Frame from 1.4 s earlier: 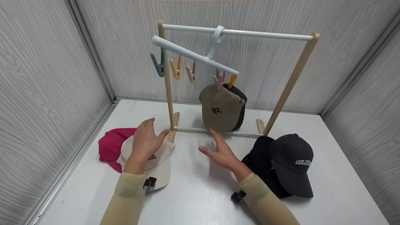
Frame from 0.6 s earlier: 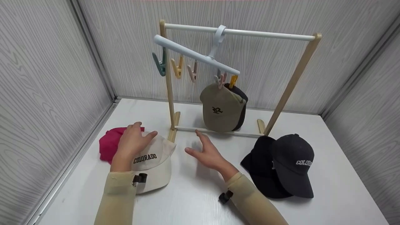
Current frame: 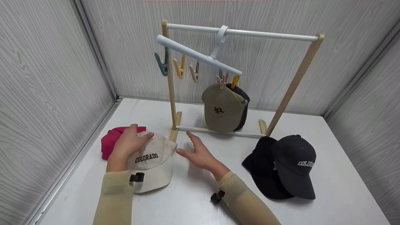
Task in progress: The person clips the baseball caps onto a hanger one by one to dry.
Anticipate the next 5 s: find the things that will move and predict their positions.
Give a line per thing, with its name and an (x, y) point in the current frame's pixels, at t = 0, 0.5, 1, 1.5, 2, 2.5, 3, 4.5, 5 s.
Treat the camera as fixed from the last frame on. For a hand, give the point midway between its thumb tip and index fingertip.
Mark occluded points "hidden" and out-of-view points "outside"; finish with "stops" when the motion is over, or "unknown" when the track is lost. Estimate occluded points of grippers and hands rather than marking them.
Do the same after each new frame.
cream COLORADO baseball cap: (151, 161) (151, 160) (150, 160) (150, 160) (151, 162) (153, 163) (158, 165) (168, 165) (171, 164)
right hand: (180, 137) (174, 138) (169, 138) (169, 139) (169, 140) (169, 141) (169, 141) (177, 142) (181, 139)

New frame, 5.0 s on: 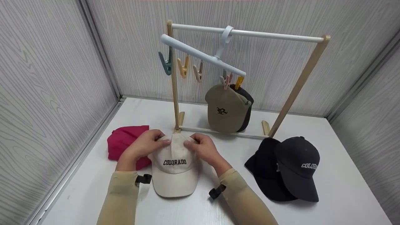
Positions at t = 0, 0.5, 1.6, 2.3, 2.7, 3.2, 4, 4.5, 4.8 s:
cream COLORADO baseball cap: (175, 164) (179, 162) (187, 156) (192, 152) (197, 148) (205, 145) (212, 144) (214, 143) (214, 142)
left hand: (166, 138) (169, 137) (176, 131) (182, 128) (187, 125) (195, 123) (200, 121) (204, 120) (205, 118)
right hand: (184, 139) (187, 138) (195, 132) (200, 129) (206, 126) (213, 124) (219, 123) (223, 122) (223, 122)

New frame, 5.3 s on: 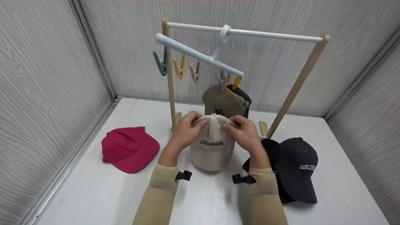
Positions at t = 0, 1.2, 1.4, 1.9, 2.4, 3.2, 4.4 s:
cream COLORADO baseball cap: (212, 142) (213, 142) (212, 142) (212, 141) (210, 135) (213, 126) (214, 120)
left hand: (203, 119) (206, 118) (206, 117) (205, 115) (204, 109) (208, 99) (210, 93)
right hand: (221, 123) (222, 121) (222, 122) (221, 119) (219, 115) (223, 106) (223, 95)

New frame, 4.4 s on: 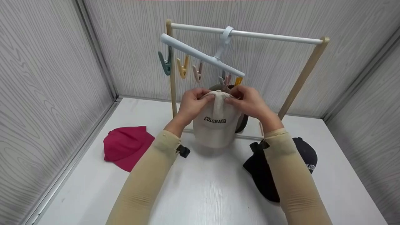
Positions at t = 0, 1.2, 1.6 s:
right hand: (224, 95) (218, 80) (217, 80)

